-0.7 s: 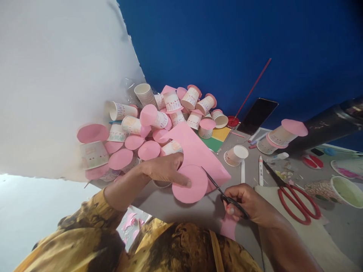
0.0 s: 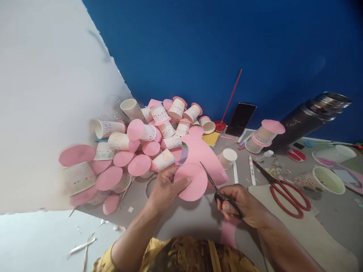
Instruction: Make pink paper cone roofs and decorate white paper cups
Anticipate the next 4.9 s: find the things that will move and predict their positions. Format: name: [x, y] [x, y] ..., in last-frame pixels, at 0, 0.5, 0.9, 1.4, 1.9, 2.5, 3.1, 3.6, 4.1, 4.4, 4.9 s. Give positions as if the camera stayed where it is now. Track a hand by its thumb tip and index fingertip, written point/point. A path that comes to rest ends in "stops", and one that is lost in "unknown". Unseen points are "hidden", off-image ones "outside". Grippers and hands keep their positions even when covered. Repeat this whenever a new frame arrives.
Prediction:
pink paper circle: [191, 182] [191, 180] [190, 178] [189, 178] [187, 180] [187, 183] [188, 183] [189, 184] [187, 184] [186, 185] [185, 186]
left hand: [192, 177]/[191, 176] [192, 175]/[192, 171] [189, 174]/[189, 172] [190, 174]/[189, 172] [186, 175]/[186, 172] [188, 178]/[189, 171] [190, 178]/[190, 174] [191, 178]/[191, 175] [190, 180]/[189, 173] [189, 181]/[189, 175] [188, 182]/[190, 176]
right hand: [222, 206]/[223, 211] [226, 205]/[217, 211] [223, 205]/[219, 211] [221, 205]/[220, 211] [220, 207]/[222, 213] [222, 211]/[219, 215] [221, 209]/[219, 212] [221, 210]/[219, 212] [220, 209]/[220, 214] [220, 213]/[221, 216] [219, 214]/[221, 217]

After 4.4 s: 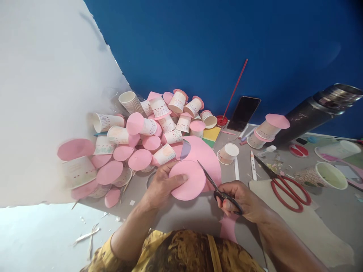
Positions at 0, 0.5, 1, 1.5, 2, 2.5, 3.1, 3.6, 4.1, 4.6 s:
black-handled scissors: [218, 190] [217, 191] [218, 193] [218, 193] [217, 194] [218, 196] [218, 197] [218, 198] [218, 200] [218, 202]
pink paper circle: [187, 180] [186, 181] [186, 182] [186, 182] [185, 183] [184, 186] [182, 188] [183, 192] [183, 195] [181, 198]
pink paper sheet with curved cutouts: [205, 155] [204, 155] [208, 158] [208, 158] [206, 159] [209, 162] [209, 166] [213, 169] [213, 175] [213, 178]
left hand: [190, 176]/[191, 169] [189, 177]/[191, 170] [191, 179]/[194, 173] [191, 180]/[194, 174] [191, 180]/[193, 175] [190, 184]/[193, 178] [189, 185]/[194, 180] [189, 190]/[194, 185] [190, 194]/[194, 189] [187, 198]/[194, 193]
right hand: [222, 207]/[222, 209] [221, 208]/[222, 210] [218, 210]/[224, 211] [222, 210]/[221, 212] [221, 210]/[222, 214] [221, 213]/[223, 214] [218, 216]/[224, 216] [219, 217]/[224, 217] [220, 221]/[223, 219] [216, 221]/[224, 222]

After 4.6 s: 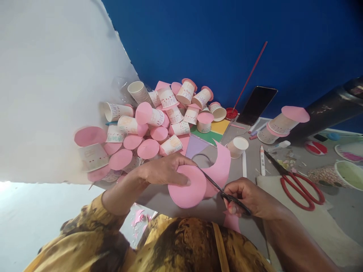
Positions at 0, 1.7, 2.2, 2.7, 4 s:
black-handled scissors: [223, 193] [222, 197] [222, 197] [222, 198] [239, 170]
pink paper circle: [187, 186] [186, 190] [186, 191] hidden [212, 174]
pink paper sheet with curved cutouts: [220, 169] [220, 176] [223, 175] hidden [199, 189]
right hand: [221, 210]/[228, 212] [223, 218]/[230, 217] [222, 215]/[229, 217] [222, 214]/[230, 218] [220, 178]/[226, 176]

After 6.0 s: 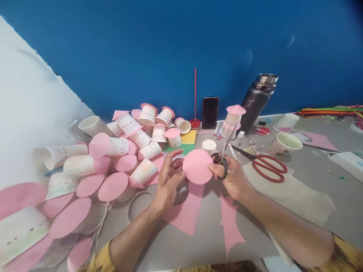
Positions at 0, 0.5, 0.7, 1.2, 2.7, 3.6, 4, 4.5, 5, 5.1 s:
black-handled scissors: [222, 156] [223, 153] [222, 154] [215, 158] [215, 159] [213, 165] [211, 167] [212, 163] [214, 161] [213, 161]
left hand: [186, 171]/[182, 151] [190, 173]/[194, 165] [189, 169]/[190, 167] [193, 171]/[184, 161] [197, 176]/[190, 166] [197, 177]/[191, 167] [201, 177]/[194, 169] [198, 174]/[191, 168] [196, 171]/[189, 167] [196, 171]/[189, 166]
right hand: [207, 167]/[211, 165] [209, 161]/[212, 160] [207, 165]/[209, 153] [202, 172]/[205, 162] [200, 173]/[204, 163] [202, 179]/[203, 170] [201, 180]/[201, 169] [200, 178]/[202, 166] [202, 176]/[203, 162] [203, 176]/[203, 161]

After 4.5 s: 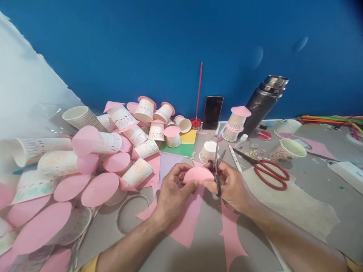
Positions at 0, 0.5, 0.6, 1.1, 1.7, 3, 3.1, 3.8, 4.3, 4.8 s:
black-handled scissors: [216, 168] [218, 165] [217, 165] [218, 171] [220, 170] [228, 161] [228, 161] [217, 167] [219, 170] [229, 161]
pink paper circle: [199, 175] [197, 172] [197, 171] [198, 176] [195, 175] [201, 170] [200, 170] [200, 175] [199, 176] [190, 168]
left hand: [200, 180]/[191, 172] [198, 175]/[190, 170] [198, 175]/[190, 169] [204, 181]/[193, 167] [200, 180]/[190, 167] [197, 175]/[193, 183] [198, 177]/[195, 183] [202, 181]/[195, 189] [204, 183]/[200, 186] [192, 172]/[191, 177]
right hand: [202, 183]/[204, 169] [205, 182]/[205, 165] [205, 181]/[206, 165] [208, 183]/[209, 168] [208, 180]/[210, 166] [210, 171]/[215, 160] [209, 172]/[214, 161] [203, 182]/[207, 166] [201, 185]/[206, 168] [213, 169]/[214, 161]

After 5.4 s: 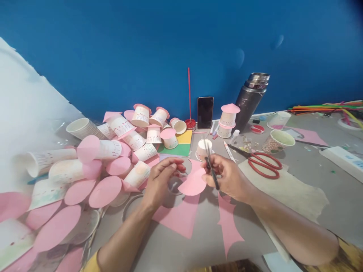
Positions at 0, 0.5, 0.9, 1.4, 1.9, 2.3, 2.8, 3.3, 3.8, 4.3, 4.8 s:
black-handled scissors: [210, 163] [204, 166] [198, 178] [208, 168] [211, 179] [224, 182] [215, 165] [213, 163] [212, 163] [219, 160] [214, 165]
pink paper circle: [193, 182] [184, 177] [181, 177] [187, 175] [197, 178] [199, 174] [194, 177] [195, 171] [203, 187] [205, 181] [202, 187]
left hand: [180, 166]/[186, 163] [183, 168]/[179, 172] [180, 166]/[175, 171] [182, 169]/[180, 172] [192, 176]/[192, 178] [194, 180]/[194, 180] [195, 175]/[190, 185] [195, 175]/[193, 183] [198, 185]/[197, 187] [196, 189]/[196, 190] [196, 190]/[195, 192]
right hand: [203, 178]/[203, 169] [199, 178]/[200, 182] [195, 189]/[201, 195] [195, 186]/[198, 177] [203, 180]/[204, 178] [210, 175]/[210, 173] [202, 180]/[202, 172] [203, 178]/[204, 170] [201, 178]/[203, 172] [203, 172]/[208, 167] [201, 177]/[205, 170]

